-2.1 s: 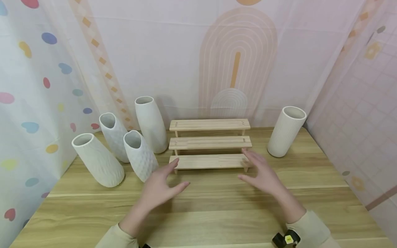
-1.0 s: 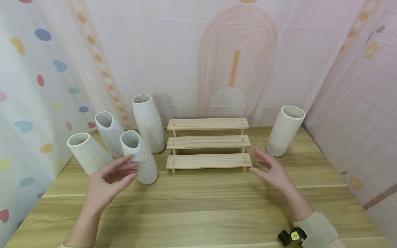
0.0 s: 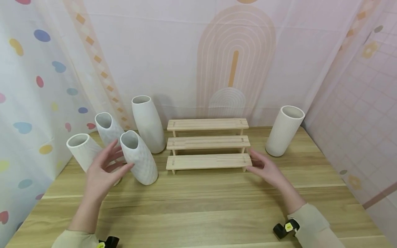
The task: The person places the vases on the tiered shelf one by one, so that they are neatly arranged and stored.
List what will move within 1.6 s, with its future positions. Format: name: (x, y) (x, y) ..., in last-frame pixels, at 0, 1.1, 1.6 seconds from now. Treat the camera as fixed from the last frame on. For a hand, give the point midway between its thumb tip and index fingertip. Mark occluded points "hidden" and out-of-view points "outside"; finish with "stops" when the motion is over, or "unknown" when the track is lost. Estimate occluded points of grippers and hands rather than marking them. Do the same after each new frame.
left hand: (117, 152) (126, 147) (127, 146)

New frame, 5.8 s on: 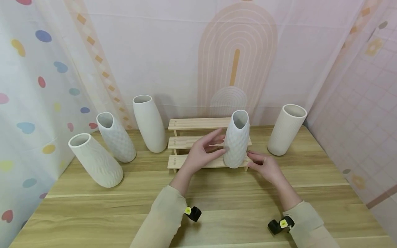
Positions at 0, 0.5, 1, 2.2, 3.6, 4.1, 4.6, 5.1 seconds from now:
left hand: (214, 139) (199, 149) (179, 157) (113, 159) (69, 152) (86, 151) stops

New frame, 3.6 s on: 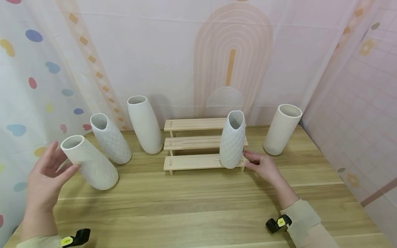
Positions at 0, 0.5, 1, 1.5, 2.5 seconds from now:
white tapered vase with wavy ribs: (91, 164) (91, 163) (91, 164) (93, 165) (121, 155)
left hand: (62, 154) (80, 153) (79, 153) (81, 154) (111, 145)

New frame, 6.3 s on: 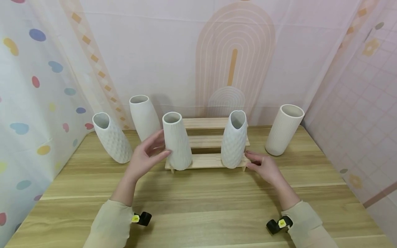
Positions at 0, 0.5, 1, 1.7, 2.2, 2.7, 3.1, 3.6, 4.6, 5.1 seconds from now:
white diamond-textured vase with teardrop mouth: (113, 138) (113, 138) (113, 138) (113, 138) (113, 138) (113, 139) (112, 140) (112, 143) (113, 134) (112, 119)
left hand: (158, 141) (134, 152) (98, 146) (84, 128) (91, 125) (95, 122) (97, 123) (97, 127) (94, 116) (90, 99)

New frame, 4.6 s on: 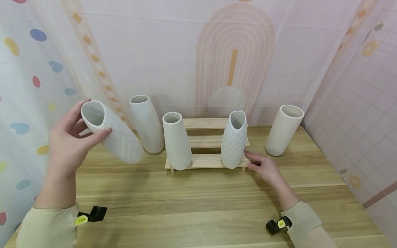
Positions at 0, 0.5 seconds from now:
white diamond-textured vase with teardrop mouth: (114, 134) (113, 119)
left hand: (94, 116) (91, 99)

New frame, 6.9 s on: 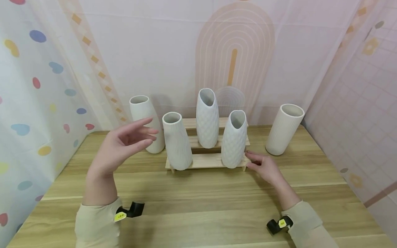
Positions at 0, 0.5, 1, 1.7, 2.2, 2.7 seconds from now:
left hand: (143, 131) (130, 125) (124, 119) (135, 116) (140, 118) (135, 111)

